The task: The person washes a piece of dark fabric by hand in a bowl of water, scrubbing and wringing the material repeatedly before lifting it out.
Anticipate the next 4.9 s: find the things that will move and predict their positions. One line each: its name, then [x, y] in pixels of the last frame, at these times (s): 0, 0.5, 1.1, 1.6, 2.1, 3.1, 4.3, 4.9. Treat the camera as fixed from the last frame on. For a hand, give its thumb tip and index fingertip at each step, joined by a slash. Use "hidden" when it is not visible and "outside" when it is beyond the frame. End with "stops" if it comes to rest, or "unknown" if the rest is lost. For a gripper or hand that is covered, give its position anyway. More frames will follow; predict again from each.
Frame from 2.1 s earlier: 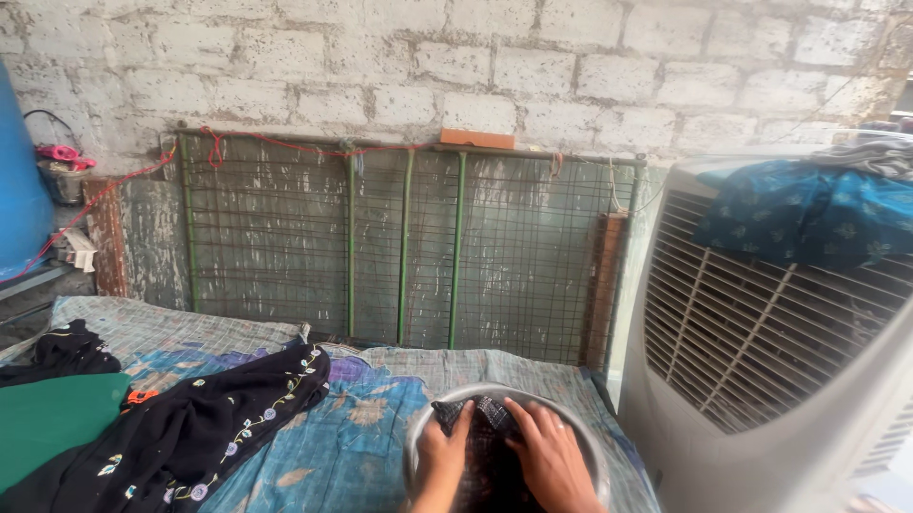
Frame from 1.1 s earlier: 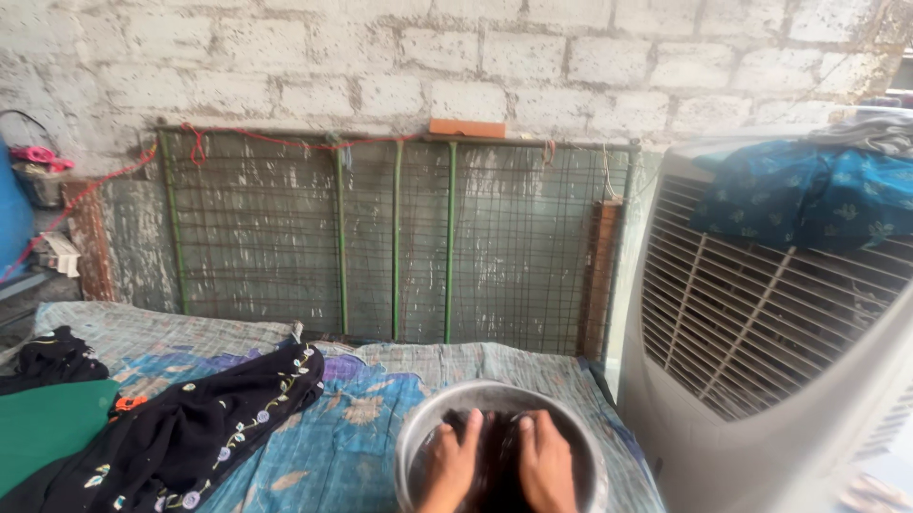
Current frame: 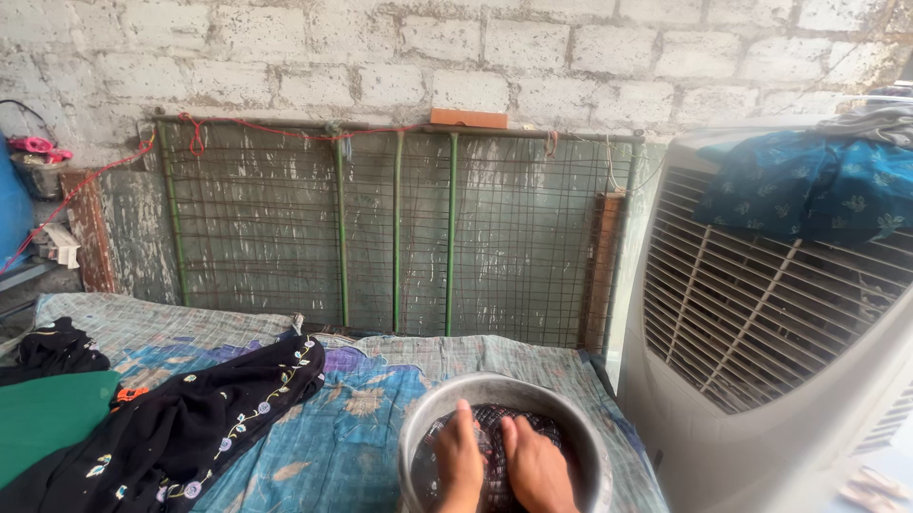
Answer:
left hand: [456, 404]/[479, 430] [472, 415]/[483, 432] [463, 412]/[481, 429] [464, 413]/[483, 443] [473, 421]/[479, 420] [477, 415]/[488, 434] [476, 405]/[485, 428] [426, 409]/[436, 414]
right hand: [507, 422]/[513, 436] [507, 427]/[507, 434] [511, 427]/[516, 441] [510, 428]/[514, 442] [508, 426]/[512, 442] [511, 426]/[513, 439] [492, 436]/[500, 421] [511, 449]/[522, 419]

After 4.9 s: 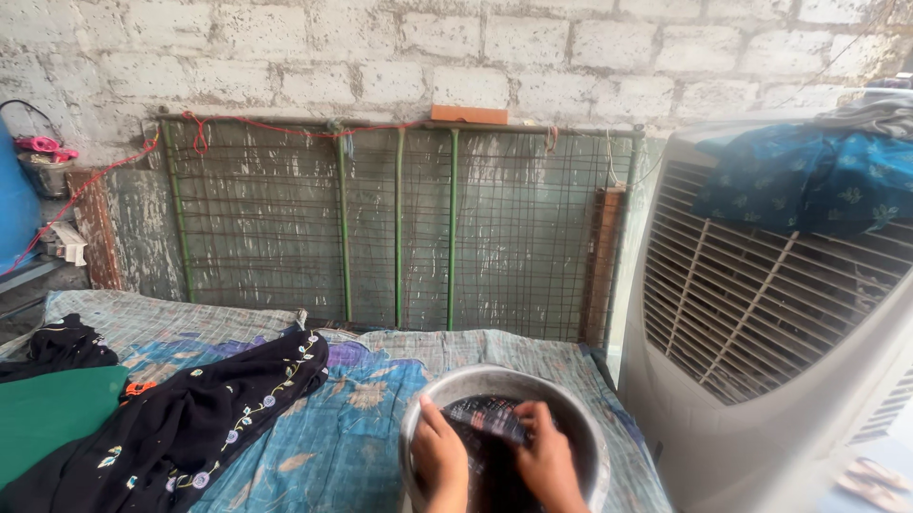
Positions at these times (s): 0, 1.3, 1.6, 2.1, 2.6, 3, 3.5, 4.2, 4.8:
left hand: [424, 400]/[434, 405] [452, 396]/[462, 423] [455, 400]/[471, 424] [462, 403]/[482, 421] [471, 399]/[483, 427] [470, 405]/[478, 416] [481, 405]/[486, 421] stops
right hand: [507, 440]/[518, 411] [495, 431]/[501, 411] [507, 415]/[499, 422] [512, 417]/[504, 427] [506, 416]/[498, 427] [499, 418]/[493, 423] [506, 413]/[505, 422] stops

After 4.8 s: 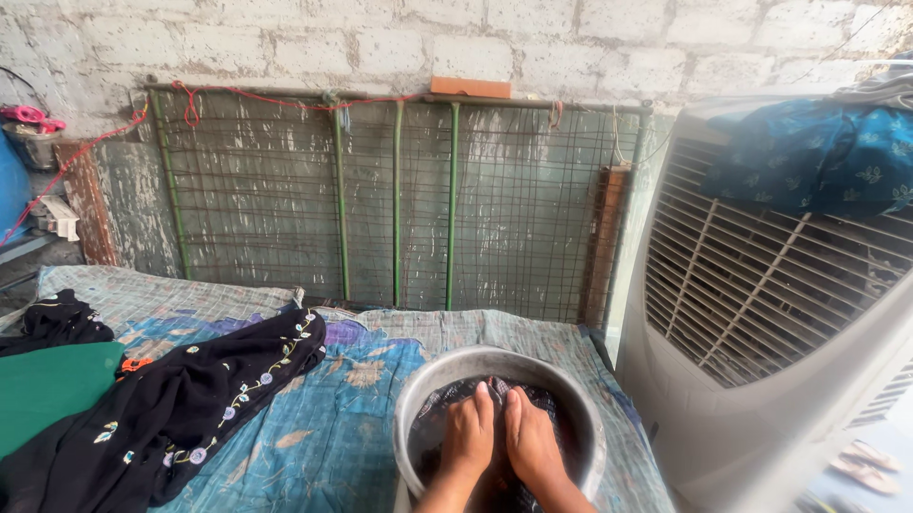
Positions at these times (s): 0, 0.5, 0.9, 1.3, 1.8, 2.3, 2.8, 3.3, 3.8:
left hand: [482, 389]/[490, 410] [468, 384]/[477, 412] [493, 393]/[503, 409] [468, 384]/[479, 413] [487, 389]/[493, 404] [499, 396]/[502, 424] [463, 376]/[447, 388] [495, 397]/[466, 382] [469, 439]/[482, 416]
right hand: [511, 399]/[507, 410] [502, 405]/[497, 418] [517, 397]/[509, 407] [505, 404]/[499, 420] [507, 405]/[502, 417] [528, 393]/[521, 405] [477, 446]/[502, 416] [525, 453]/[528, 416] [544, 432]/[533, 411]

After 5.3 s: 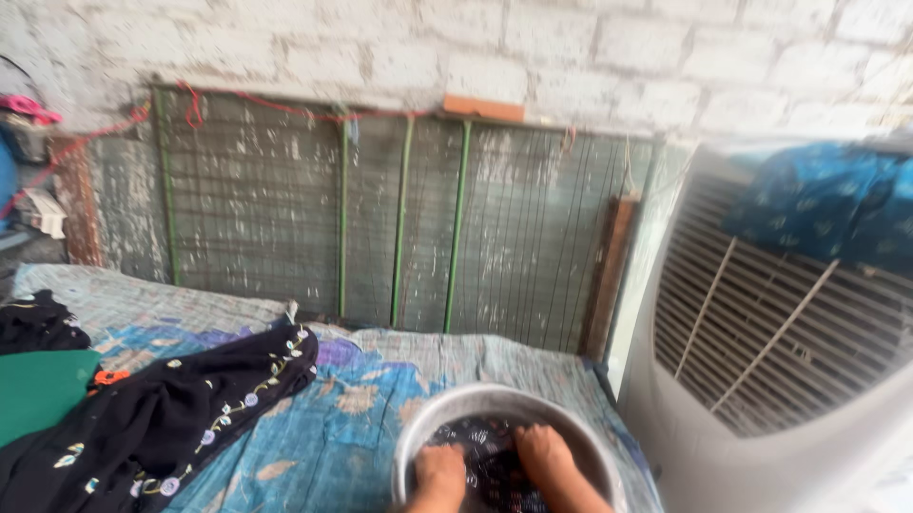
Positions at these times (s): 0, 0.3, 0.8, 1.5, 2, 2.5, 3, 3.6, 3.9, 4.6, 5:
dark patterned fabric: [492, 463] [509, 462] [556, 448] [553, 428] [586, 412] [548, 432] [521, 470] [495, 465] [493, 476] [509, 471] [518, 462]
left hand: [453, 460]/[452, 459] [473, 473]/[470, 463] [525, 387]/[509, 372] [548, 301]/[530, 294] [591, 229]/[570, 230] [542, 315]/[521, 303] [517, 436]/[487, 442] [498, 475]/[470, 476] [486, 476]/[465, 477] [501, 483]/[475, 473] [515, 445]/[497, 448]
right hand: [519, 465]/[525, 435] [534, 469]/[529, 449] [583, 384]/[598, 392] [601, 285]/[598, 293] [651, 190]/[638, 203] [597, 296]/[591, 300] [556, 427]/[542, 409] [504, 497]/[529, 457] [506, 483]/[525, 456] [537, 483]/[544, 466] [535, 437]/[548, 432]

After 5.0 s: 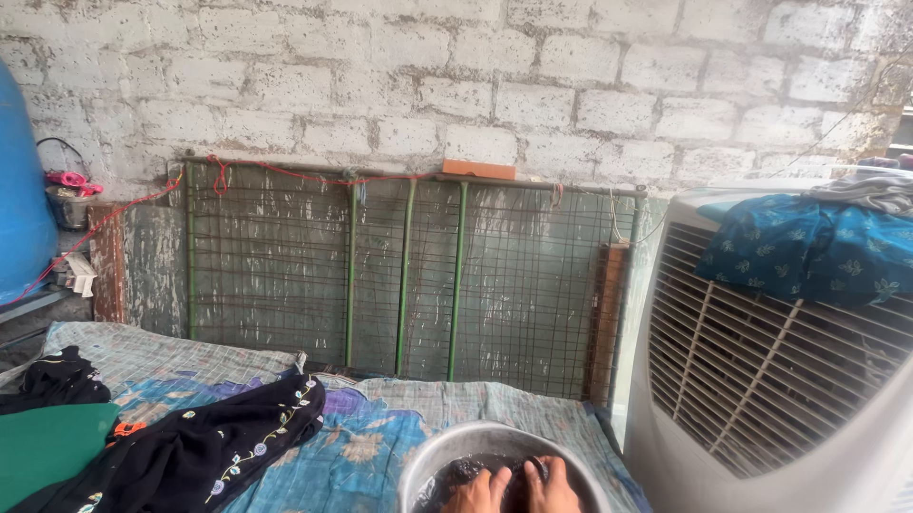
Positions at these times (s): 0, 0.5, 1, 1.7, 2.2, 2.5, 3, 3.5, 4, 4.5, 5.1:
dark patterned fabric: [511, 484] [479, 489] [510, 496] [515, 498] [486, 493] [514, 495] [482, 494] [510, 497] [484, 495] [503, 498] [486, 501]
left hand: [506, 468]/[492, 473] [466, 453]/[474, 467] [497, 468]/[497, 488] [504, 472]/[499, 496] [467, 449]/[475, 471] [499, 466]/[497, 494] [464, 448]/[471, 470] [509, 478]/[502, 501] [467, 454]/[470, 463] [503, 481]/[495, 508] [474, 462]/[472, 464]
right hand: [525, 460]/[538, 457] [493, 472]/[482, 471] [540, 463]/[531, 462] [539, 465]/[532, 468] [500, 475]/[494, 477] [535, 463]/[529, 472] [496, 473]/[489, 477] [544, 461]/[536, 465] [500, 472]/[493, 475] [539, 465]/[529, 470] [501, 475]/[497, 483]

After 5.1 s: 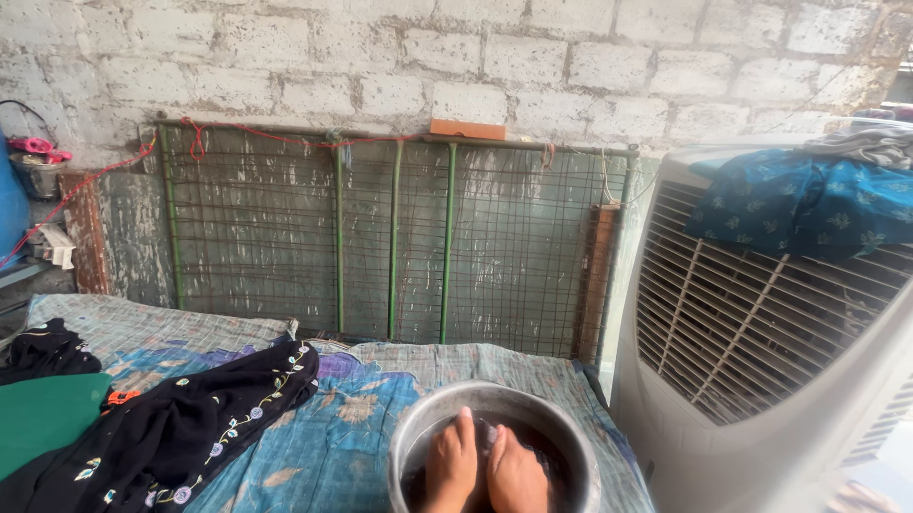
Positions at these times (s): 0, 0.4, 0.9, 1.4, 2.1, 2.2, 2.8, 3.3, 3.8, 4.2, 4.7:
dark patterned fabric: [484, 453] [516, 452] [531, 430] [521, 392] [499, 437] [498, 443] [486, 451] [494, 455] [488, 450] [505, 462] [501, 463]
left hand: [471, 417]/[469, 419] [511, 429]/[516, 381] [533, 397]/[516, 379] [485, 317]/[482, 306] [468, 416]/[453, 393] [475, 422]/[457, 397] [466, 424]/[449, 406] [464, 421]/[464, 427] [457, 411]/[458, 428] [486, 429]/[485, 439] [489, 429]/[491, 449]
right hand: [498, 429]/[494, 436] [540, 418]/[529, 424] [521, 458]/[540, 406] [575, 346]/[565, 352] [533, 401]/[533, 390] [521, 420]/[522, 407] [510, 440]/[515, 429] [468, 465]/[476, 442] [480, 447]/[487, 431] [519, 428]/[519, 435] [514, 429]/[513, 437]

